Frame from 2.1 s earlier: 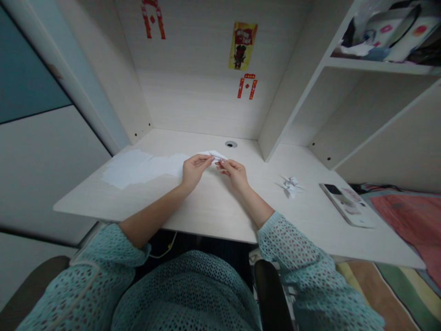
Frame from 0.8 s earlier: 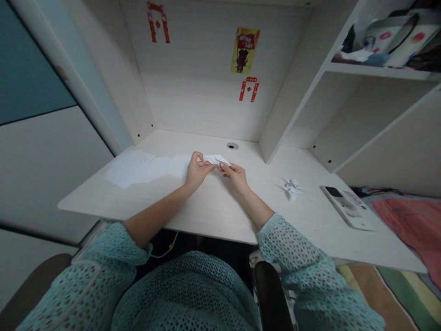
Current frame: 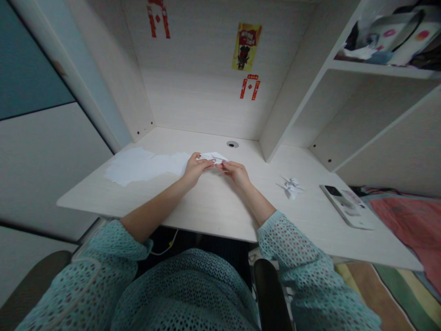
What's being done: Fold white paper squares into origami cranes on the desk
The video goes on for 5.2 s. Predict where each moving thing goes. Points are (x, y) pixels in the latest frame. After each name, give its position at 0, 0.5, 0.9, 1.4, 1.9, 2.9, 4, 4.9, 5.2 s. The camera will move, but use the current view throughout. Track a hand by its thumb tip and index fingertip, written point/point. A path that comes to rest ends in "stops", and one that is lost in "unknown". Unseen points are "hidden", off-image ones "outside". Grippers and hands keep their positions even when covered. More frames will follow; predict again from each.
left hand: (216, 161)/(202, 157) (215, 162)/(203, 158) (215, 161)/(201, 157) (216, 163)/(204, 157) (216, 163)/(218, 159) (216, 163)/(216, 162) (214, 159)/(215, 155) (215, 159)/(215, 156) (215, 158)/(206, 159)

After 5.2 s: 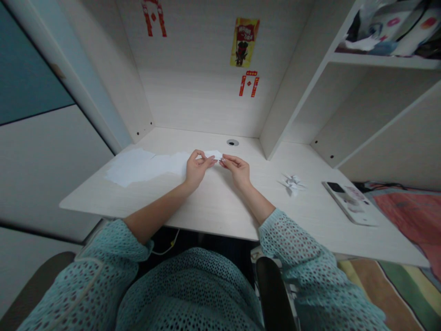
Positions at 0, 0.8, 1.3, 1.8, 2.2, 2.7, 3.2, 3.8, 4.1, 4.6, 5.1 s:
partly folded white origami paper: (217, 156) (217, 160) (216, 159) (215, 159) (214, 159) (217, 169) (216, 166) (216, 168) (218, 169) (217, 169) (222, 167)
left hand: (215, 157)/(205, 158) (217, 161)/(203, 161) (218, 164)/(203, 159) (215, 160)/(200, 158) (213, 159)/(198, 158) (218, 169)/(211, 165) (214, 164)/(213, 161) (215, 164)/(211, 162) (218, 166)/(215, 163) (218, 167)/(213, 164) (220, 165)/(218, 163)
right hand: (223, 160)/(223, 157) (220, 164)/(222, 157) (219, 165)/(221, 159) (218, 165)/(218, 160) (217, 168)/(217, 162) (217, 167)/(219, 158) (219, 164)/(220, 166) (222, 161)/(220, 164) (223, 162)/(221, 166) (221, 162)/(220, 167) (227, 159)/(226, 164)

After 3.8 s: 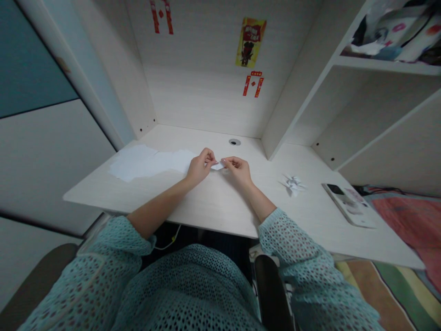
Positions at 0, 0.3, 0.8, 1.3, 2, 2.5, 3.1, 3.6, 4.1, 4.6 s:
partly folded white origami paper: (218, 166) (220, 167) (219, 168) (224, 166) (220, 156) (220, 161) (220, 161) (223, 159) stops
right hand: (224, 160)/(222, 162) (225, 160)/(223, 164) (223, 160)/(222, 165) (229, 158)/(228, 162) (222, 165)/(233, 144) (223, 166)/(222, 159) (220, 171)/(220, 155) (222, 164)/(222, 154) (226, 160)/(225, 160) (224, 161)/(223, 160)

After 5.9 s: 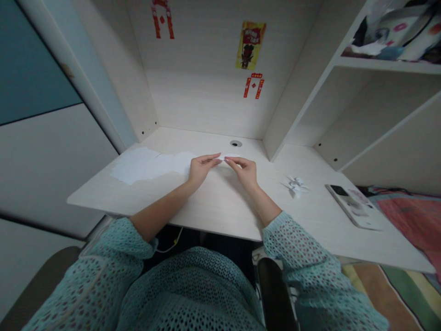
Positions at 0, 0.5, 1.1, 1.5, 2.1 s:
left hand: (220, 160)/(220, 154) (220, 158)/(220, 154) (218, 157)/(218, 154) (219, 157)/(219, 154) (212, 152)/(213, 150)

